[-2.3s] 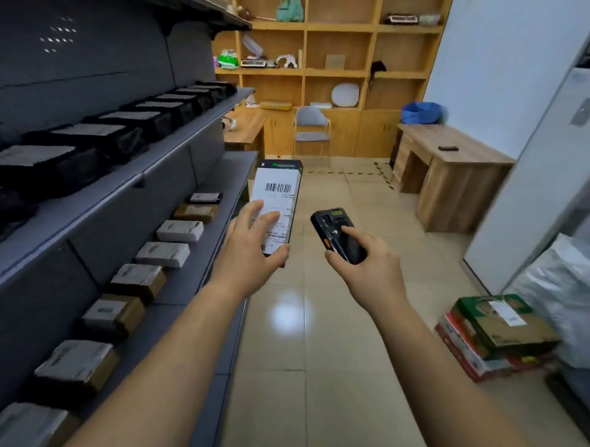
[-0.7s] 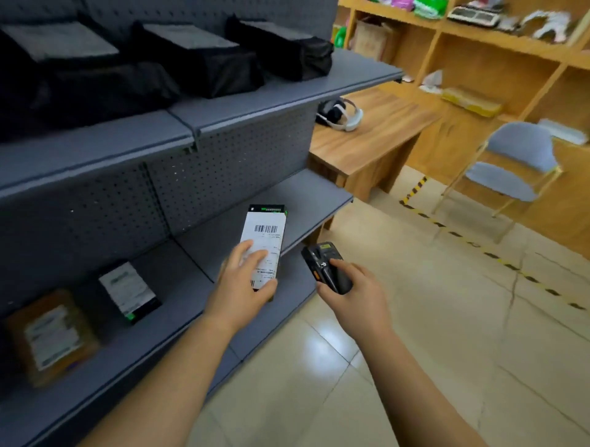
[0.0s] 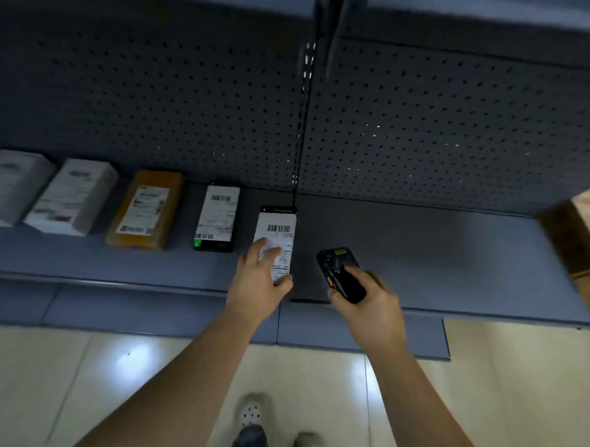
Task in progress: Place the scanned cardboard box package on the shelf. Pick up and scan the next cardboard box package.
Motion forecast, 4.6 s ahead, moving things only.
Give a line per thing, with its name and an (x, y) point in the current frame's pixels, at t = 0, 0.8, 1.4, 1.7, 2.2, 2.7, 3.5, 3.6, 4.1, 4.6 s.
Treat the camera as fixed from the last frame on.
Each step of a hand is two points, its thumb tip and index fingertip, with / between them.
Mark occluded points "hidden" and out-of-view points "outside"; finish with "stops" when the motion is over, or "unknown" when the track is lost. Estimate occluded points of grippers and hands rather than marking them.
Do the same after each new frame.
black handheld barcode scanner: (341, 274) (338, 266) (296, 278) outside hidden hidden hidden hidden outside outside
slim black box with white label: (274, 244) (275, 221) (270, 225) (270, 225) hidden hidden hidden hidden hidden hidden
left hand: (287, 275)/(280, 248) (289, 245)/(276, 220) (233, 275)/(222, 236) outside unknown
right hand: (333, 291)/(344, 267) (330, 281)/(340, 260) (284, 311)/(298, 268) outside unknown

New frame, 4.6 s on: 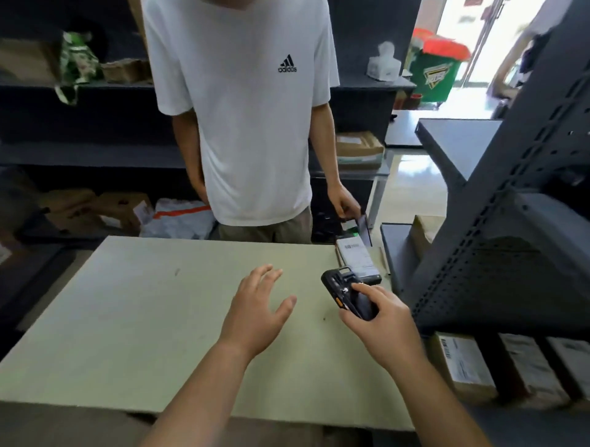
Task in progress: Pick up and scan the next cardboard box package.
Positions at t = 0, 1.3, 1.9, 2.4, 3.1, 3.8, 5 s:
black handheld barcode scanner: (349, 293) (393, 288) (397, 295) (363, 246) (281, 203) (291, 216) hidden
slim black box with white label and green corner: (357, 257) (356, 256) (356, 260) (311, 202) (227, 171) (223, 190) hidden
left hand: (292, 294)/(279, 268) (361, 281)/(355, 266) (362, 278)/(356, 261) (321, 237)/(313, 215) (249, 212)/(236, 186) (239, 226)/(231, 201) unknown
right hand: (340, 312)/(349, 287) (384, 296)/(394, 287) (388, 303)/(399, 292) (354, 262)/(364, 241) (274, 222)/(287, 194) (280, 237)/(292, 207) unknown

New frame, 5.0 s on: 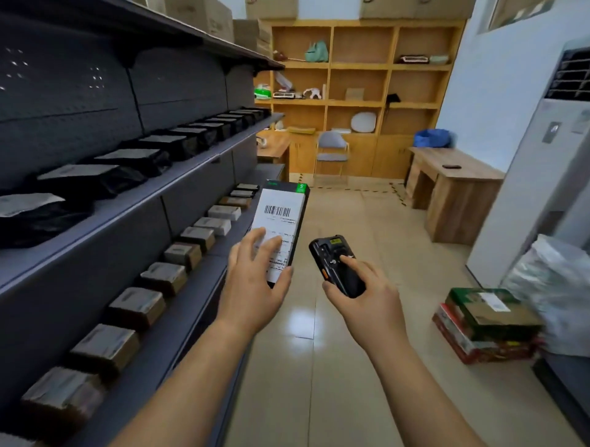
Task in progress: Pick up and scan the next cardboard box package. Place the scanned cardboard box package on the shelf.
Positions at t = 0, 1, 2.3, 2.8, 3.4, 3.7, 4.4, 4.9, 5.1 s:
black handheld barcode scanner: (336, 265) (332, 156) (282, 156) (272, 168) (268, 170) (269, 168) (285, 147) (295, 158) (295, 169)
slim black box with white label and green corner: (276, 231) (309, 155) (272, 155) (263, 171) (257, 173) (259, 171) (286, 140) hidden hidden
left hand: (288, 269)/(279, 239) (314, 163)/(310, 156) (278, 161)/(272, 160) (268, 176)/(263, 177) (261, 179)/(255, 180) (262, 175)/(255, 178) (291, 146)/(286, 147) (307, 160)/(303, 163) (311, 170)/(308, 173)
right hand: (325, 284)/(339, 256) (329, 161)/(332, 156) (285, 158)/(281, 156) (275, 169)/(270, 167) (272, 172)/(267, 170) (272, 170)/(268, 168) (290, 148)/(283, 147) (301, 160)/(293, 159) (301, 170)/(292, 169)

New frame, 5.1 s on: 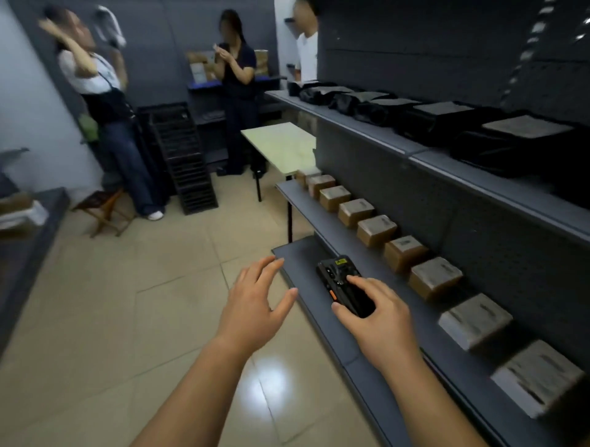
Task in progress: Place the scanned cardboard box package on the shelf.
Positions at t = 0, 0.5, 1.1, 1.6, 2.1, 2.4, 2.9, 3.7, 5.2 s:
black handheld barcode scanner: (346, 286) (215, 167) (219, 117) (244, 104) (287, 117) (303, 123) (309, 139) (305, 111) (287, 77)
slim black labeled box with hang tab: hidden (322, 150) (322, 150) (322, 150) (322, 150) (322, 150) (325, 148) (316, 114) (300, 83)
left hand: (294, 289)/(283, 260) (186, 173)/(177, 164) (198, 114)/(194, 110) (229, 101)/(230, 99) (278, 109)/(287, 110) (296, 118)/(304, 120) (319, 146)/(326, 146) (308, 117)/(313, 114) (295, 89)/(297, 83)
right hand: (334, 305)/(346, 277) (211, 178)/(215, 165) (215, 123)/(219, 116) (239, 109)/(245, 103) (282, 118)/(290, 117) (297, 123)/(306, 125) (304, 136)/(312, 142) (299, 111)/(308, 112) (283, 79)/(291, 76)

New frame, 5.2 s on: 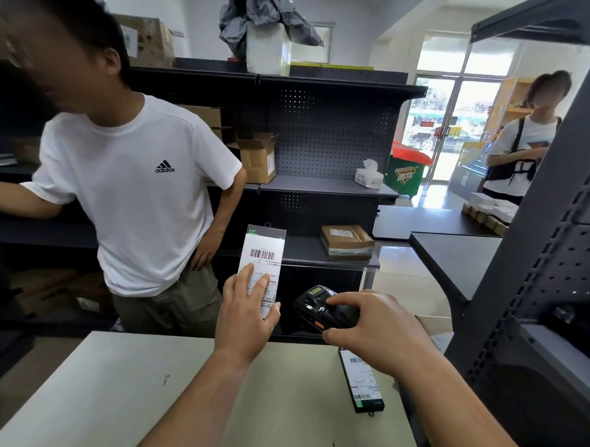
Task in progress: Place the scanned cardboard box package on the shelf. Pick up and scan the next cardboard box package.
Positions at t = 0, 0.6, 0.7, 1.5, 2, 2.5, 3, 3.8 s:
black handheld barcode scanner: (325, 309) (325, 336) (347, 357) hidden hidden hidden hidden outside
slim black labeled box with hang tab: (260, 272) (255, 286) (270, 290) hidden hidden hidden hidden outside
left hand: (274, 306)/(262, 280) (270, 326)/(260, 293) (283, 338)/(275, 300) unknown
right hand: (325, 329)/(326, 294) (319, 363)/(325, 321) (334, 393)/(346, 345) unknown

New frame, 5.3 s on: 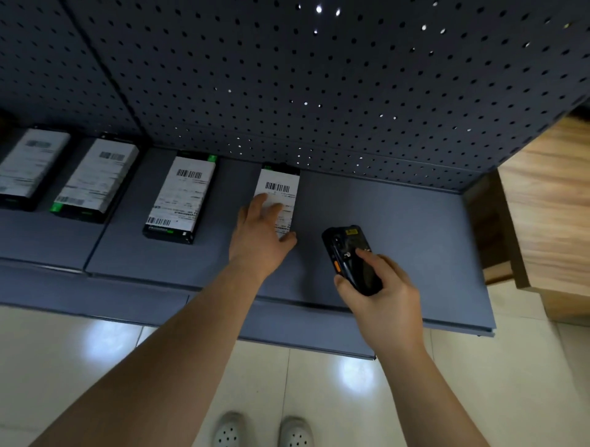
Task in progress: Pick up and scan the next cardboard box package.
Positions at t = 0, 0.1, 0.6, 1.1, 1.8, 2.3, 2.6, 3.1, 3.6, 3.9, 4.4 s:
black handheld barcode scanner: (351, 259) (352, 260) (236, 284) hidden hidden hidden hidden hidden outside outside outside
slim black labeled box with hang tab: (275, 203) (275, 203) (209, 201) hidden hidden hidden hidden hidden hidden hidden hidden
left hand: (292, 231)/(278, 204) (295, 232)/(280, 203) (100, 272)/(101, 204) unknown
right hand: (340, 279)/(354, 253) (340, 280)/(355, 253) (197, 359)/(242, 259) unknown

